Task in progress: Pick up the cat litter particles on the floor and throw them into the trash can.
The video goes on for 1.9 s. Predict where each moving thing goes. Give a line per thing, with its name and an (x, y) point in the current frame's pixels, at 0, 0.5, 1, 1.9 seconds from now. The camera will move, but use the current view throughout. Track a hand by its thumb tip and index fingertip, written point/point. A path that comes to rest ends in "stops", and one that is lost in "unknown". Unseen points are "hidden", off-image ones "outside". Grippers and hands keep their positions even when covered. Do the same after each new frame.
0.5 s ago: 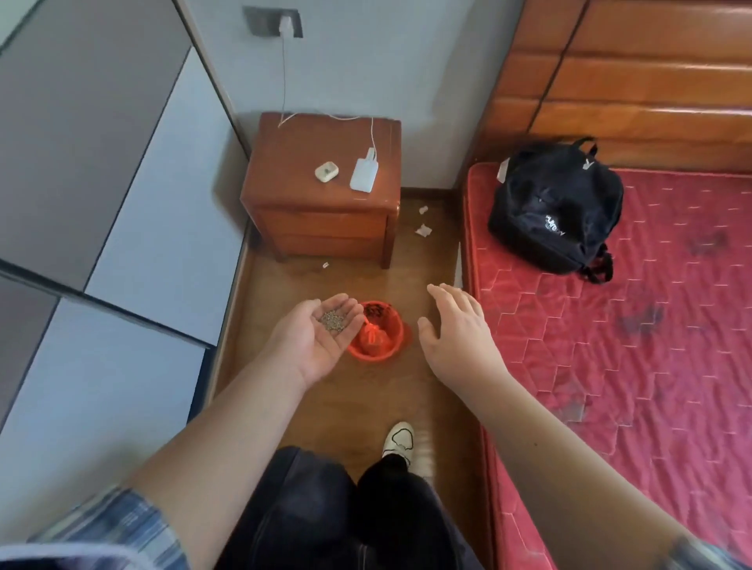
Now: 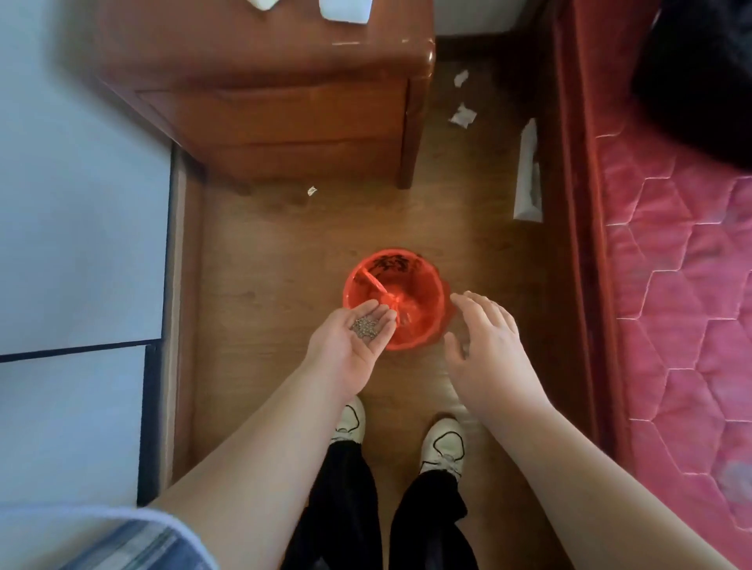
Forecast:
handful of gray cat litter particles: (365, 327) (398, 280) hidden hidden
left hand: (354, 313)/(377, 310) (364, 275)/(390, 285) (355, 266)/(385, 275) (328, 278)/(372, 295)
right hand: (450, 331)/(454, 291) (428, 310)/(429, 285) (429, 300)/(418, 276) (446, 340)/(458, 306)

